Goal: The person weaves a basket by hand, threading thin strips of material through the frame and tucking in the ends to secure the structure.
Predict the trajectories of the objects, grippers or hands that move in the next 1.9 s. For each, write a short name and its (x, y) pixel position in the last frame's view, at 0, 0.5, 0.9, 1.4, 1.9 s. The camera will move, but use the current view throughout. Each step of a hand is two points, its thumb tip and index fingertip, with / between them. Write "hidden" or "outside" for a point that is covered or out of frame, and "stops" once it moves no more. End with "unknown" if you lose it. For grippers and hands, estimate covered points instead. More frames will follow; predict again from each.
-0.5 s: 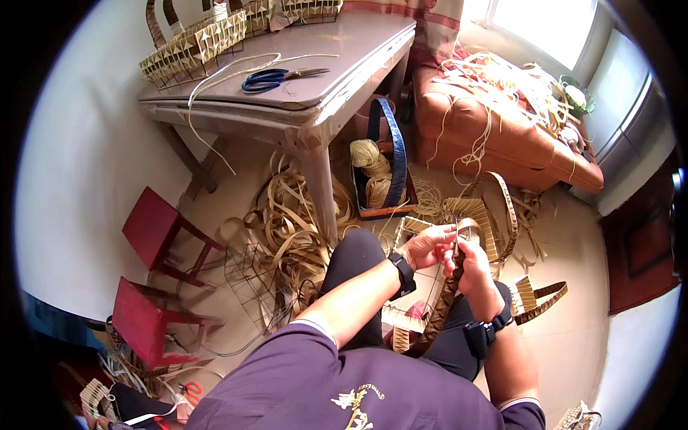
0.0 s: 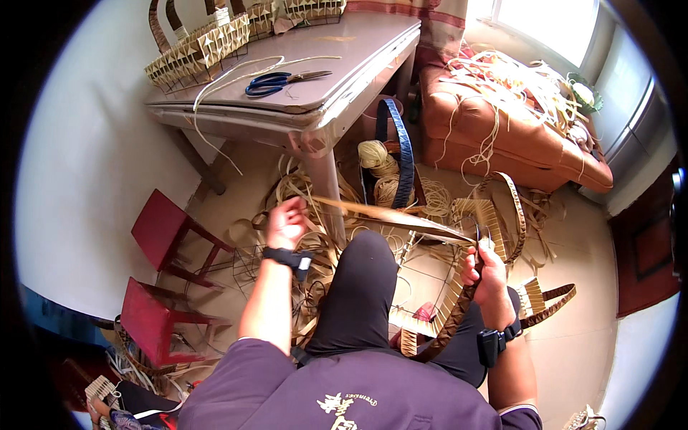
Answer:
wire basket frame with brown wrapped handle: (439, 285) (443, 271) (428, 268) (432, 263) (433, 269)
long tan weaving strip: (392, 217) (409, 228) (374, 252) (413, 237) (426, 235)
left hand: (301, 211)/(303, 211) (327, 237)/(327, 241) (440, 263)/(443, 285) (460, 268)/(439, 276) (449, 286)/(456, 297)
right hand: (491, 244)/(478, 253) (493, 236)/(482, 246) (456, 271)/(444, 283) (445, 278)/(432, 289) (444, 286)/(434, 295)

